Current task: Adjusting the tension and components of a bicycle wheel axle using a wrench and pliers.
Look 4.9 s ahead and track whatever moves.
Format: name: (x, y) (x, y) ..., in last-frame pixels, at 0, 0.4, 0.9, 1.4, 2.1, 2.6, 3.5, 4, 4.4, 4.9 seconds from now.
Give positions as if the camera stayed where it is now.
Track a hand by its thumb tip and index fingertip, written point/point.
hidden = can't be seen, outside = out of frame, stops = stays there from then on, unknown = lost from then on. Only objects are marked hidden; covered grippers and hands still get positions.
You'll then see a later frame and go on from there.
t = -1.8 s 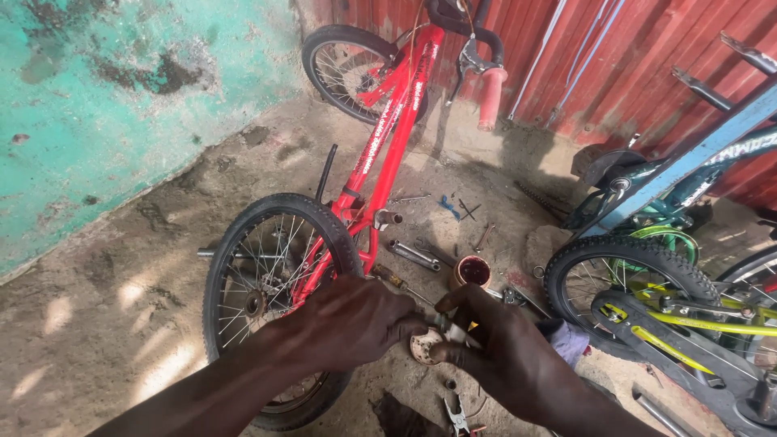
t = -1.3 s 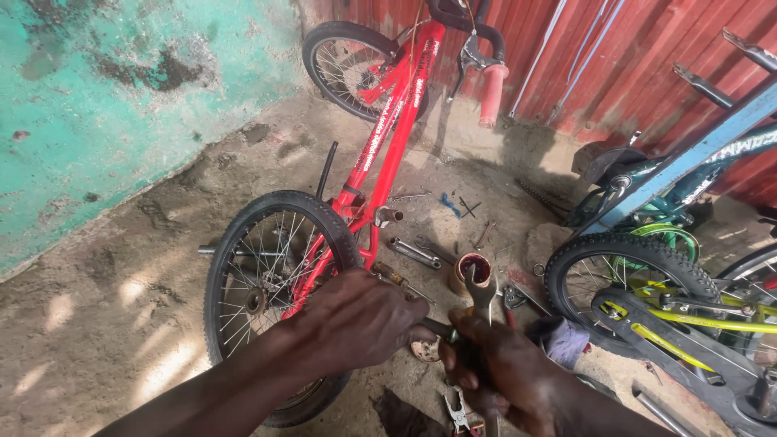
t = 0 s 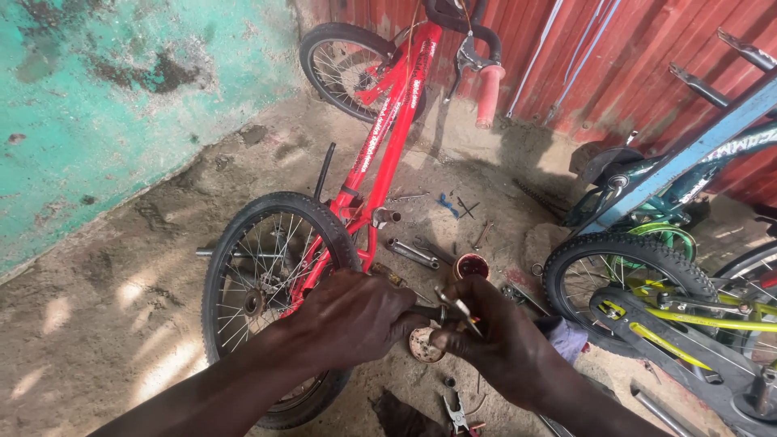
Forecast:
silver combination wrench: (464, 317) (457, 316) (457, 316) (485, 278) (490, 240) (492, 294) (443, 272) (455, 281) (463, 281) (467, 278)
dark metal axle: (422, 312) (422, 310) (420, 302) (432, 278) (441, 251) (428, 277) (403, 275) (410, 273) (414, 285) (414, 282)
left hand: (423, 318)/(395, 327) (417, 314)/(395, 320) (416, 305)/(399, 309) (431, 279)/(406, 287) (442, 261)/(415, 271) (434, 291)/(405, 292) (403, 281)/(382, 296) (410, 281)/(385, 294) (411, 298)/(402, 307) (412, 300)/(398, 302)
right hand: (440, 329)/(442, 321) (433, 329)/(438, 313) (438, 325)/(440, 316) (454, 275)/(454, 300) (456, 262)/(458, 244) (447, 274)/(453, 305) (425, 285)/(428, 292) (438, 303)/(423, 260) (435, 288)/(439, 315) (434, 281)/(439, 308)

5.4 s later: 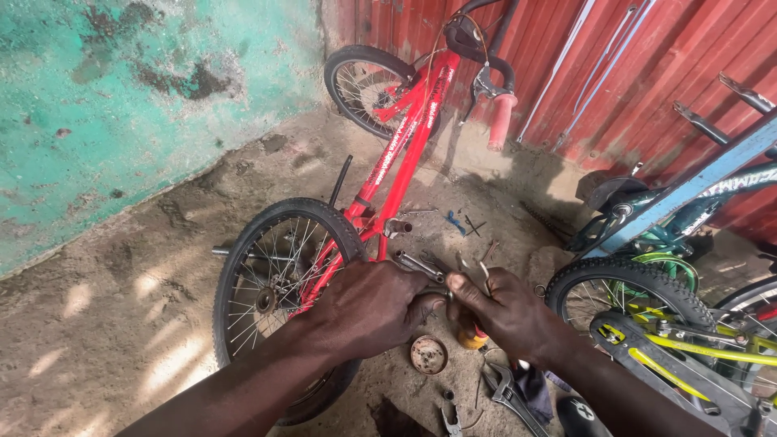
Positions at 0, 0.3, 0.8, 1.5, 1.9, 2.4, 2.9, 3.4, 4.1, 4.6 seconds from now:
silver combination wrench: (487, 294) (466, 296) (469, 292) (469, 292) (493, 319) (468, 293) (463, 299) (484, 291) (500, 325) (499, 329)
dark metal axle: (433, 289) (431, 288) (429, 290) (430, 287) (435, 295) (429, 292) (428, 299) (437, 296) (437, 305) (439, 303)
left hand: (422, 300)/(419, 304) (429, 297)/(414, 301) (421, 303)/(420, 299) (425, 300)/(416, 304) (402, 299)/(417, 296) (415, 294)/(407, 303) (417, 302)/(409, 313) (413, 298)/(415, 308) (426, 315)/(422, 283) (421, 308)/(422, 285)
right hand: (450, 285)/(458, 325) (448, 304)/(450, 299) (449, 295)/(453, 309) (447, 302)/(450, 309) (456, 285)/(460, 329) (452, 297)/(454, 309) (455, 306)/(459, 315) (458, 286)/(466, 322) (460, 290)/(463, 329) (463, 289)/(461, 326)

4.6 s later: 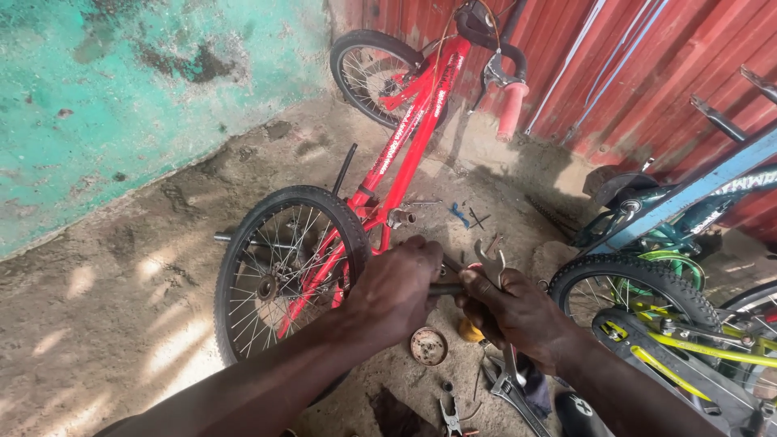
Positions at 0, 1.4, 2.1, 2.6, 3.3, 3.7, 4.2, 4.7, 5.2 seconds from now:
silver combination wrench: (503, 316) (510, 308) (498, 281) (471, 295) (469, 292) (500, 319) (503, 297) (497, 313) (487, 297)
left hand: (425, 294)/(426, 271) (443, 290)/(451, 280) (434, 290)/(430, 286) (428, 284)/(425, 296) (394, 285)/(422, 280) (413, 259)/(431, 249) (418, 283)/(425, 275) (415, 272)/(425, 258) (413, 282)/(426, 269)
right hand: (467, 275)/(465, 312) (473, 277)/(474, 313) (467, 284)/(470, 301) (459, 289)/(454, 289) (463, 303)/(455, 288) (463, 282)/(463, 323) (461, 280)/(467, 318) (456, 279)/(458, 320) (452, 280)/(451, 313)

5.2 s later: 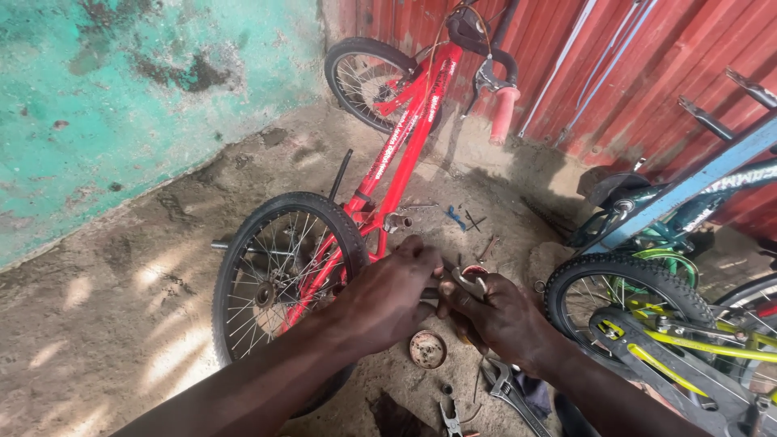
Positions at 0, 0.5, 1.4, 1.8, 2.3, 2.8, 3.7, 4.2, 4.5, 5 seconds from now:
silver combination wrench: (481, 303) (487, 327) (471, 323) (450, 336) (443, 332) (424, 318) (470, 320) (470, 291) (474, 304) (476, 292)
dark metal axle: (430, 294) (427, 292) (432, 278) (448, 310) (450, 304) (428, 271) (418, 261) (433, 273) stops
left hand: (407, 289)/(420, 275) (405, 279)/(409, 281) (434, 301)/(430, 291) (443, 329)/(456, 316) (448, 324)/(465, 304) (434, 290)/(412, 307) (421, 279)/(424, 288) (421, 278)/(417, 282) (410, 282)/(418, 278) (418, 282)/(417, 278)
right hand: (446, 287)/(446, 320) (446, 286)/(443, 321) (504, 240)/(447, 279) (493, 257)/(465, 273) (497, 251)/(465, 278) (453, 294)/(435, 287) (457, 288)/(454, 293) (441, 292)/(436, 264) (450, 274)/(446, 296) (447, 299)/(443, 277)

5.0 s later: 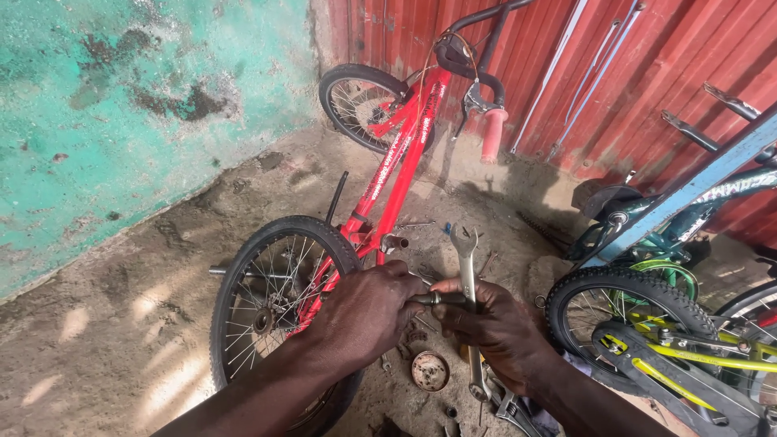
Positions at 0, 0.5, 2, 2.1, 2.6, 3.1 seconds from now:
silver combination wrench: (471, 313) (480, 330) (483, 322) (482, 318) (482, 316) (470, 318)
small metal ring nut: hidden hidden (462, 296) (462, 294) (458, 292) (435, 305)
right hand: (442, 321)/(438, 298) (465, 283)/(454, 301) (469, 294)/(458, 283) (470, 294)/(459, 283) (464, 291)/(450, 284) (444, 316)/(435, 295)

